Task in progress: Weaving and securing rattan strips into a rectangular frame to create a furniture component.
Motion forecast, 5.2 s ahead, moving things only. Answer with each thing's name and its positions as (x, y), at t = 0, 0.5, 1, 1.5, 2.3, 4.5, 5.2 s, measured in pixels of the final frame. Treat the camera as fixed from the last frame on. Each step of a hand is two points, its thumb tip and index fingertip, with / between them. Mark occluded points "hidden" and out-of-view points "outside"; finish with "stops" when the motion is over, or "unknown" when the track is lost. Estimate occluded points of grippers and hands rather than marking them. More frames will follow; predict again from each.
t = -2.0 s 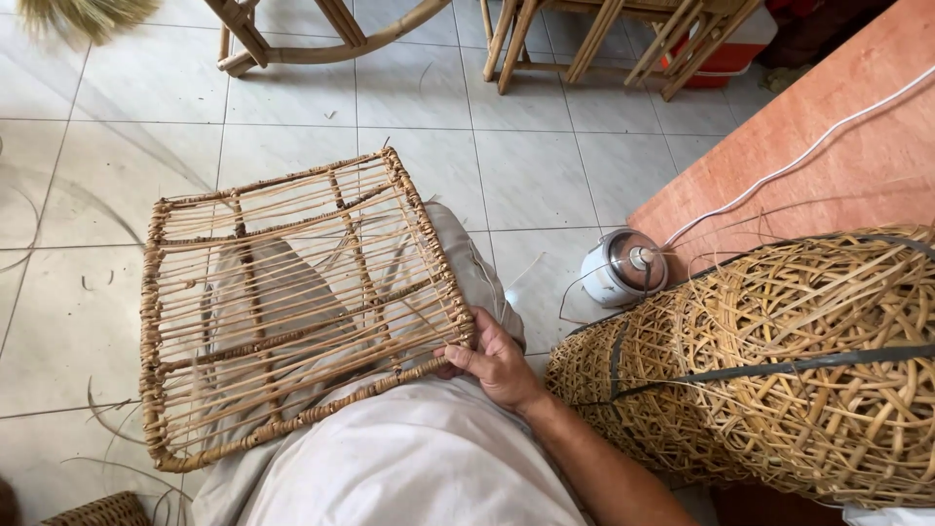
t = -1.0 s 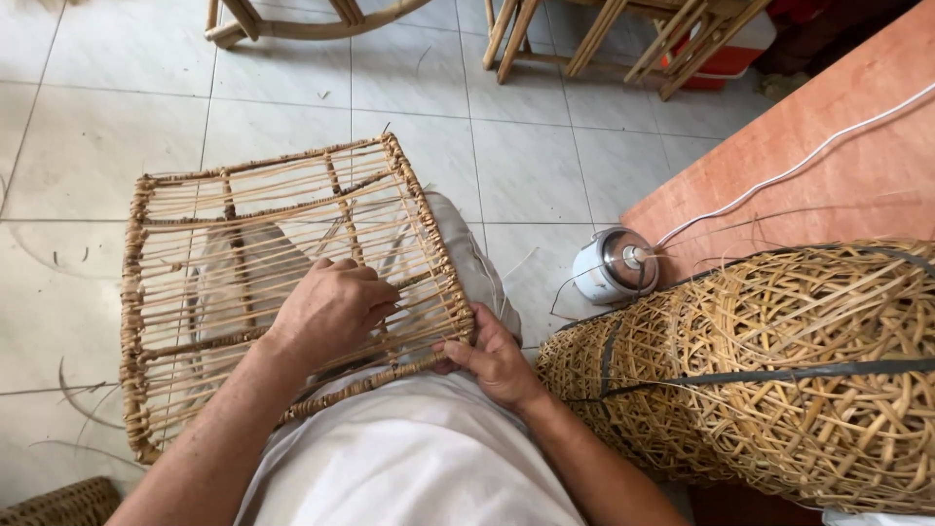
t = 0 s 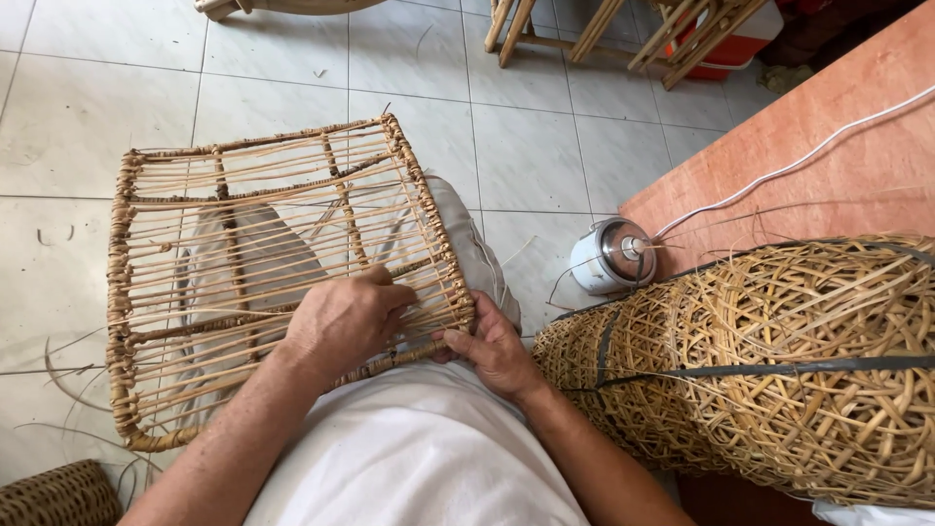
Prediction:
rectangular rattan frame: (283, 275) (278, 271) (280, 271) (284, 273) (290, 268) (306, 270) (293, 273)
long thin rattan strip: (406, 310) (411, 310) (406, 307) (384, 311) (371, 290) (215, 84) (317, 247)
left hand: (403, 311)/(404, 307) (403, 315)/(410, 307) (397, 311)/(396, 300) (363, 311)/(374, 323) (345, 302)/(355, 302) (154, 180)/(156, 100) (398, 298)/(384, 293)

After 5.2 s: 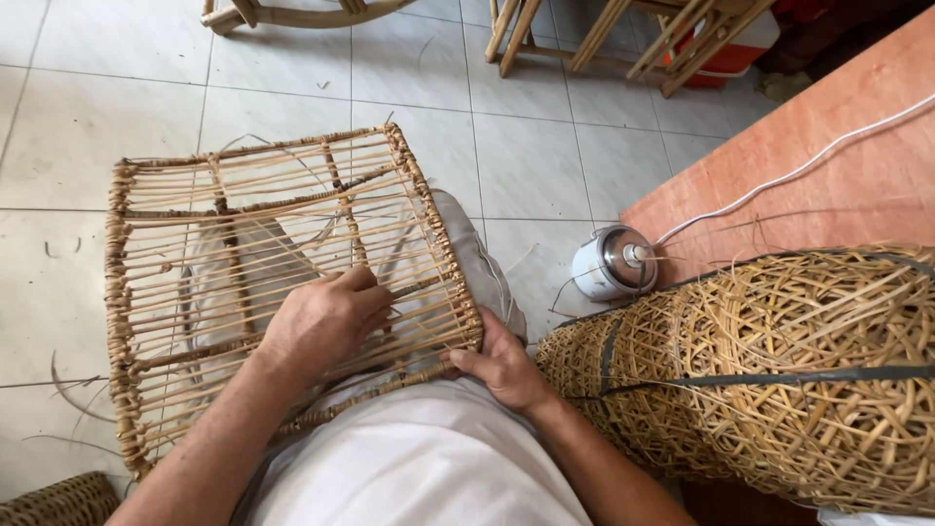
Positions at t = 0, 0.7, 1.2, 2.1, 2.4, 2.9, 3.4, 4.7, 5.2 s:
long thin rattan strip: (310, 263) (280, 252) (281, 272) (295, 290) (306, 293) (225, 308) (250, 320) (249, 318) (231, 317)
left hand: (393, 313)/(378, 308) (377, 301)/(375, 303) (377, 308)/(370, 307) (366, 323)/(351, 333) (361, 321)/(360, 327) (371, 338)/(358, 335) (371, 321)/(361, 323) (355, 335)/(359, 339) (343, 321)/(355, 323)

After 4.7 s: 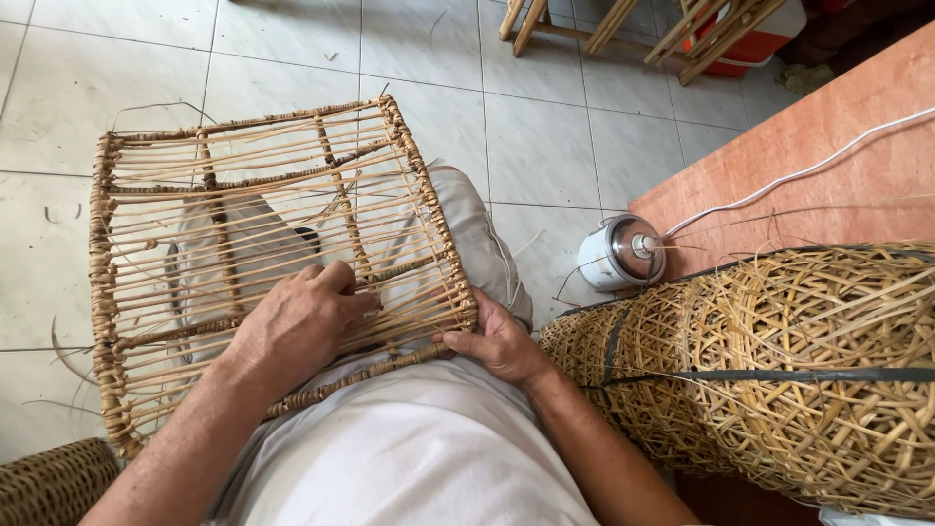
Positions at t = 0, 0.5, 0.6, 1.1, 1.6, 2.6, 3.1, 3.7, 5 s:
rectangular rattan frame: (275, 272) (277, 273) (277, 273) (276, 272) (278, 270) (278, 270) (280, 271) (284, 264) (294, 265)
long thin rattan strip: (248, 292) (230, 290) (230, 291) (241, 282) (359, 305) (362, 287) (361, 297) (371, 272) (380, 238)
left hand: (355, 316)/(360, 319) (343, 301)/(356, 304) (343, 305)/(359, 310) (355, 300)/(364, 313) (350, 320)/(361, 320) (338, 304)/(344, 305) (339, 305)/(338, 308) (345, 284)/(340, 294) (389, 258)/(383, 219)

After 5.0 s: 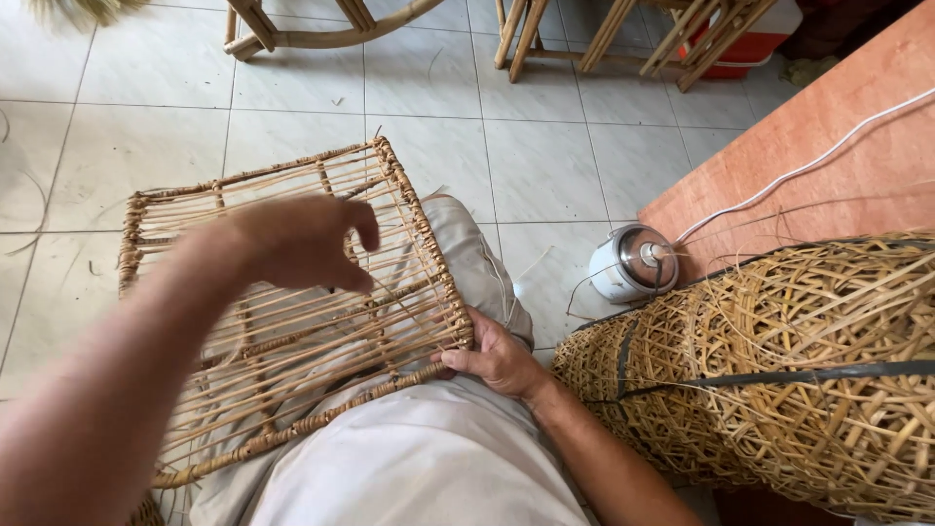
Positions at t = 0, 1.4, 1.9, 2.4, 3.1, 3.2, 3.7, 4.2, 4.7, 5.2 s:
rectangular rattan frame: (289, 304) (290, 308) (283, 305) (297, 307) (278, 306) (278, 308) (275, 311) (272, 316) (263, 316) (257, 307)
long thin rattan strip: (365, 270) hidden hidden hidden (398, 234) (400, 232) (372, 246) (378, 239) (379, 242) (384, 246)
right hand: (444, 360)/(438, 319) (443, 367)/(433, 328) (444, 370)/(434, 331) (449, 369)/(438, 329) (450, 370)/(439, 323) (450, 370)/(438, 324) (451, 366)/(443, 321) (452, 361)/(442, 330) (448, 317)/(446, 310) (437, 320)/(437, 308)

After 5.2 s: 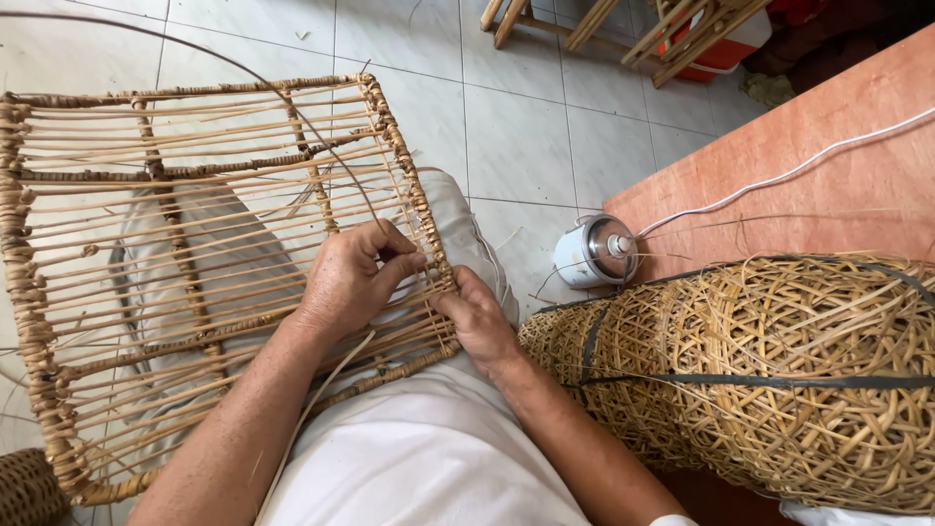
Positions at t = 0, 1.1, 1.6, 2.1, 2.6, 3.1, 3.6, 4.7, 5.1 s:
right hand: (424, 303)/(425, 290) (435, 308)/(434, 287) (452, 293)/(438, 277) (453, 293)/(445, 288) (448, 290)/(430, 278) (436, 287)/(430, 278) (428, 296)/(425, 283) (430, 287)/(428, 278) (421, 285)/(423, 279)

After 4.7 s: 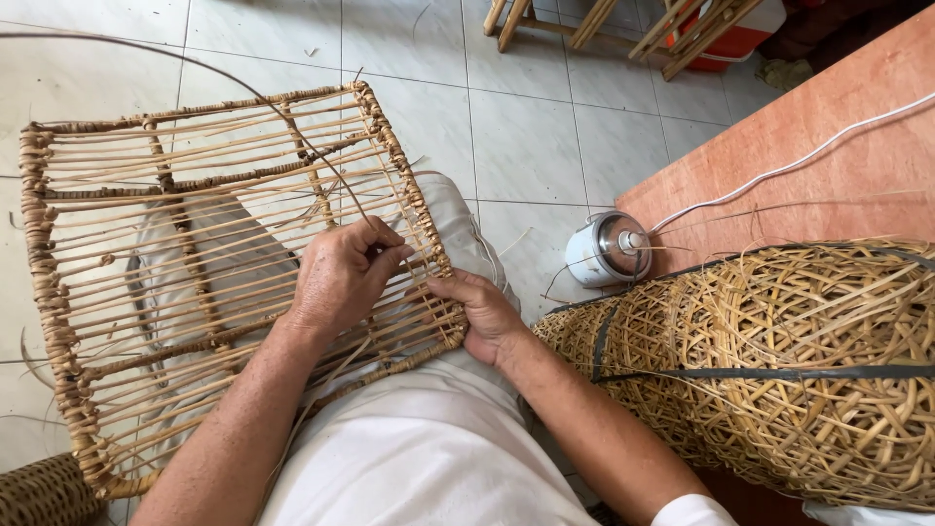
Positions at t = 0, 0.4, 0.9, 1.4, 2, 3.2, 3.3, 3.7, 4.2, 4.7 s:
rectangular rattan frame: (237, 278) (236, 275) (242, 269) (242, 272) (244, 275) (241, 280) (236, 275) (237, 269) (250, 275) (259, 264)
long thin rattan strip: (364, 216) (367, 212) (324, 217) (326, 214) (271, 224) (258, 239) (247, 239) (233, 259) (241, 246) (250, 252)
left hand: (402, 255)/(397, 247) (402, 258)/(395, 252) (379, 255)/(374, 253) (377, 255)/(371, 247) (340, 255)/(328, 245) (321, 268)/(314, 258) (319, 268)/(310, 257) (321, 272)/(308, 265) (321, 272)/(310, 263) (319, 334)/(323, 325)
right hand: (432, 288)/(431, 280) (423, 286)/(426, 280) (438, 269)/(436, 266) (399, 278)/(416, 248) (413, 259)/(418, 233) (397, 280)/(409, 257) (415, 270)/(426, 233) (399, 267)/(426, 203) (365, 309)/(371, 299) (377, 301)/(380, 300)

